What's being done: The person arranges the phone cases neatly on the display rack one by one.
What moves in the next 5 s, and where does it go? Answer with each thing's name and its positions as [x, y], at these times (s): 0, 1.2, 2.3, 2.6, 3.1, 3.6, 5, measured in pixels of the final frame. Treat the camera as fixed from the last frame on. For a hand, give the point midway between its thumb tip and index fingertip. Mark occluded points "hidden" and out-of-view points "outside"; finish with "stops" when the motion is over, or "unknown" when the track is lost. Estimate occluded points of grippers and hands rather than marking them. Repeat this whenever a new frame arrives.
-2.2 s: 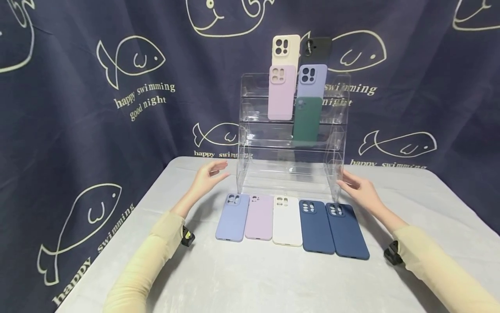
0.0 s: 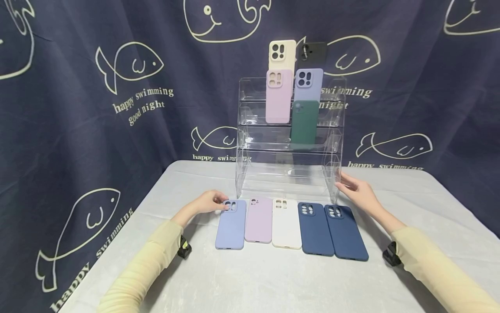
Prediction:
light blue phone case: [231, 224] [231, 211] [237, 178] [241, 163] [252, 146] [259, 128] [276, 122]
left hand: [232, 205] [230, 188] [232, 156] [235, 142] [245, 123] [251, 105] [271, 100]

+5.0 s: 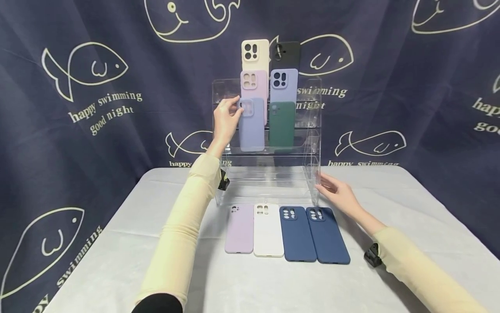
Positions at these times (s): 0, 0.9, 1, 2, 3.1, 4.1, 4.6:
left hand: [246, 102] [242, 118] [240, 123] [239, 168] [229, 197] [237, 212] [236, 211]

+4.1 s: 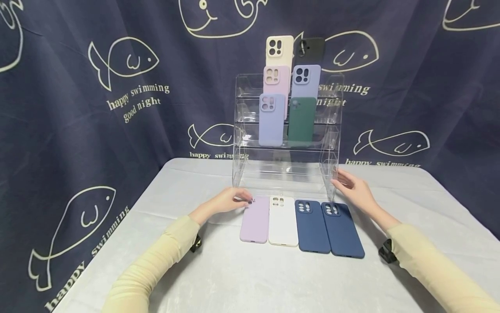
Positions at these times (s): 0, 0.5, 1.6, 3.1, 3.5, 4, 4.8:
lilac phone case: [255, 219] [253, 225] [254, 229] [252, 204] [257, 189] [271, 168] [287, 143]
left hand: [254, 203] [254, 202] [250, 210] [250, 180] [254, 166] [266, 145] [283, 121]

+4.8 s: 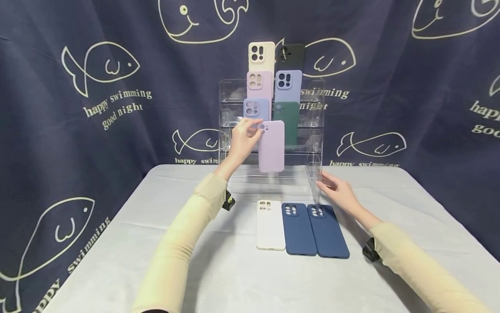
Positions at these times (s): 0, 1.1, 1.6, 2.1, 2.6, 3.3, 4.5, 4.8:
lilac phone case: [271, 146] [284, 151] stops
left hand: [267, 125] [281, 132] [277, 138] [268, 159] [265, 181] [268, 199] [268, 208] [267, 210]

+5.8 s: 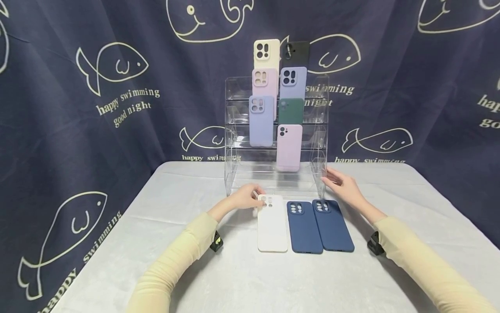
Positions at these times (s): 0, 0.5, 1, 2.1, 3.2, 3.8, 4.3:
white phone case: [272, 223] [270, 212] [266, 204] [259, 159] [258, 141] [261, 147] [260, 146]
left hand: [269, 201] [268, 189] [266, 180] [254, 138] [255, 122] [256, 127] [250, 133]

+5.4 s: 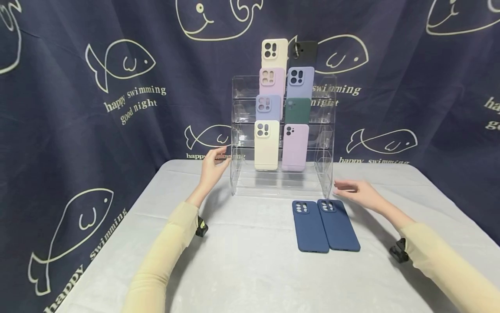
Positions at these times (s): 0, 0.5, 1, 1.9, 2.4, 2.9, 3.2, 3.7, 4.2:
navy blue phone case: [338, 224] [338, 224] [338, 225] [343, 225] [342, 217] [327, 191] [312, 178] [292, 168] [275, 162]
left hand: [232, 154] [235, 166] stops
right hand: [342, 187] [342, 201] [343, 206] [353, 200] [354, 188] [346, 165] [332, 154] [310, 145] [291, 141]

